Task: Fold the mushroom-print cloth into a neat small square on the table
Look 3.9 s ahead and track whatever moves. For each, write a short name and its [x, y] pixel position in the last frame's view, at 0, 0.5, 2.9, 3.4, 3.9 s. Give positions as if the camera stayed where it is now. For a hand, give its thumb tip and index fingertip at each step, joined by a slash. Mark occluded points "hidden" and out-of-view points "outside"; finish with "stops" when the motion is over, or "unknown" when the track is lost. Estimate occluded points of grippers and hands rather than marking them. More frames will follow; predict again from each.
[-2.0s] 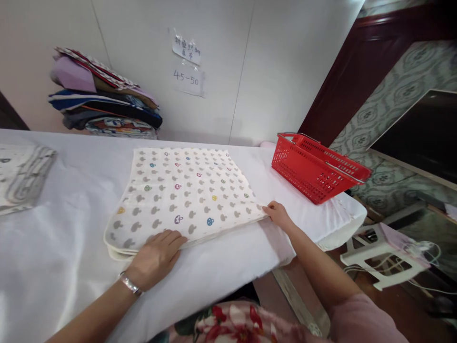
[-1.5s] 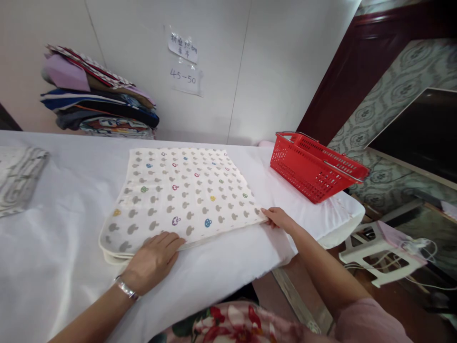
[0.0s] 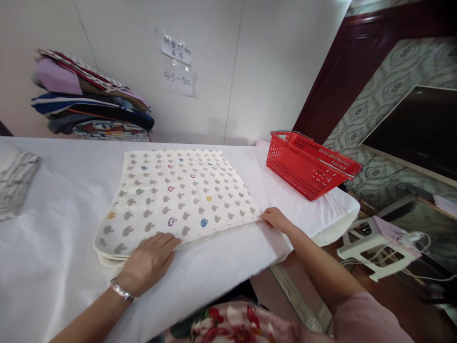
mushroom-print cloth: [176, 194] [178, 195] [180, 184] [182, 194] [181, 195]
left hand: [173, 249]/[180, 244] [171, 250]/[180, 245] [115, 245]/[125, 248] [122, 262]/[126, 257] [149, 217]/[143, 204]
right hand: [262, 218]/[265, 221] [259, 219]/[264, 221] [255, 206]/[253, 207] [255, 215]/[254, 219] [204, 184]/[203, 176]

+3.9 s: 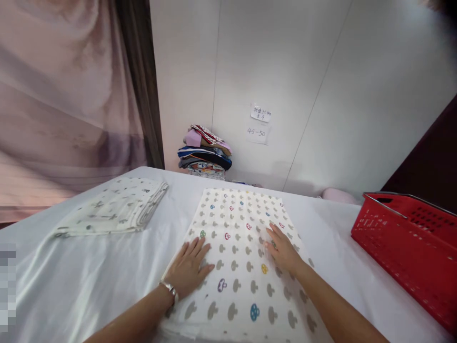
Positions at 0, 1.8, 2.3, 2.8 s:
mushroom-print cloth: [242, 248] [245, 237] stops
left hand: [211, 265]/[210, 245] [202, 229]/[199, 223] [203, 217]/[198, 218] [192, 247]/[187, 244]

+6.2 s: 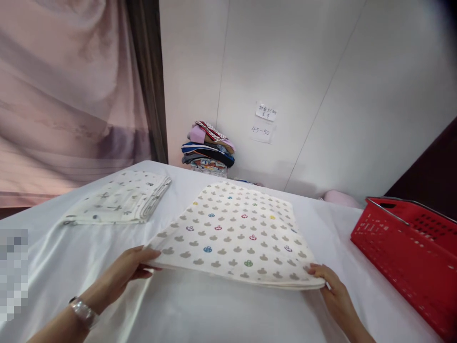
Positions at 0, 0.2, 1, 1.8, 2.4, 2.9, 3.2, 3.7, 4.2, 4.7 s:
left hand: [164, 252]/[159, 256] [159, 266]/[153, 274] [167, 245]/[166, 233] [161, 264]/[159, 250] [222, 283]/[224, 282] [223, 273]/[225, 273] [222, 279]/[224, 280] [222, 276]/[226, 277] [219, 277]/[226, 279] [225, 282]/[227, 282]
right hand: [315, 282]/[310, 278] [317, 292]/[308, 288] [304, 283]/[298, 277] [311, 309]/[301, 293] [269, 292]/[262, 289] [267, 287]/[259, 282] [267, 292]/[259, 286] [270, 290]/[263, 291] [272, 293]/[259, 294] [264, 295]/[257, 294]

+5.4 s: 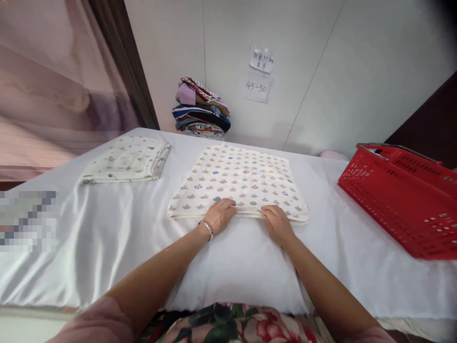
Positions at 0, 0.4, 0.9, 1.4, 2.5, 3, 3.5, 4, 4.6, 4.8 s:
left hand: [233, 211]/[236, 214] [233, 211]/[236, 214] [233, 210]/[233, 214] [234, 210]/[234, 214] [238, 214]/[240, 216] [239, 212]/[240, 214] [239, 213]/[240, 215] [238, 215]/[241, 216] [236, 209]/[243, 204] [235, 210]/[241, 210]
right hand: [266, 215]/[261, 217] [266, 216]/[260, 217] [264, 217]/[258, 215] [257, 217]/[252, 217] [258, 218]/[253, 219] [259, 217]/[254, 215] [262, 216]/[257, 216] [263, 220]/[257, 219] [259, 220]/[256, 215] [262, 218]/[256, 214]

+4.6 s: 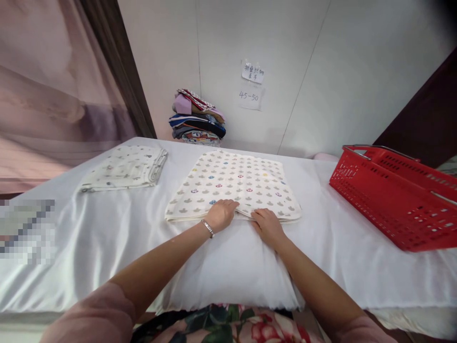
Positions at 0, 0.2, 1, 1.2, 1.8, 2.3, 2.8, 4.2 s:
left hand: [231, 211]/[238, 206] [231, 212]/[237, 212] [232, 213]/[237, 211] [236, 213]/[238, 212] [234, 212]/[235, 214] [234, 216]/[235, 218] [233, 214]/[236, 216] [237, 213]/[239, 214]

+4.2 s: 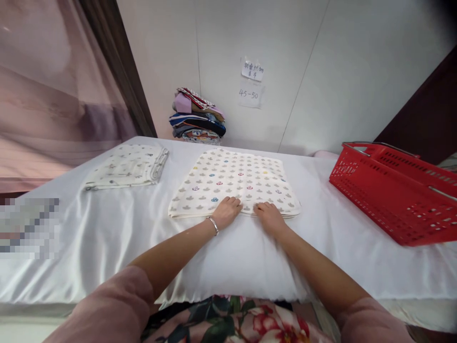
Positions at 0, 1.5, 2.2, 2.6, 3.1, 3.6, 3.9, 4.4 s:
left hand: [237, 210]/[239, 211] [232, 220]/[240, 218] [238, 223]/[241, 221] [222, 215]/[224, 216] [176, 221]/[175, 206] [168, 219]/[172, 212] stops
right hand: [258, 215]/[253, 212] [259, 222]/[252, 218] [252, 223]/[245, 222] [251, 227]/[246, 224] stops

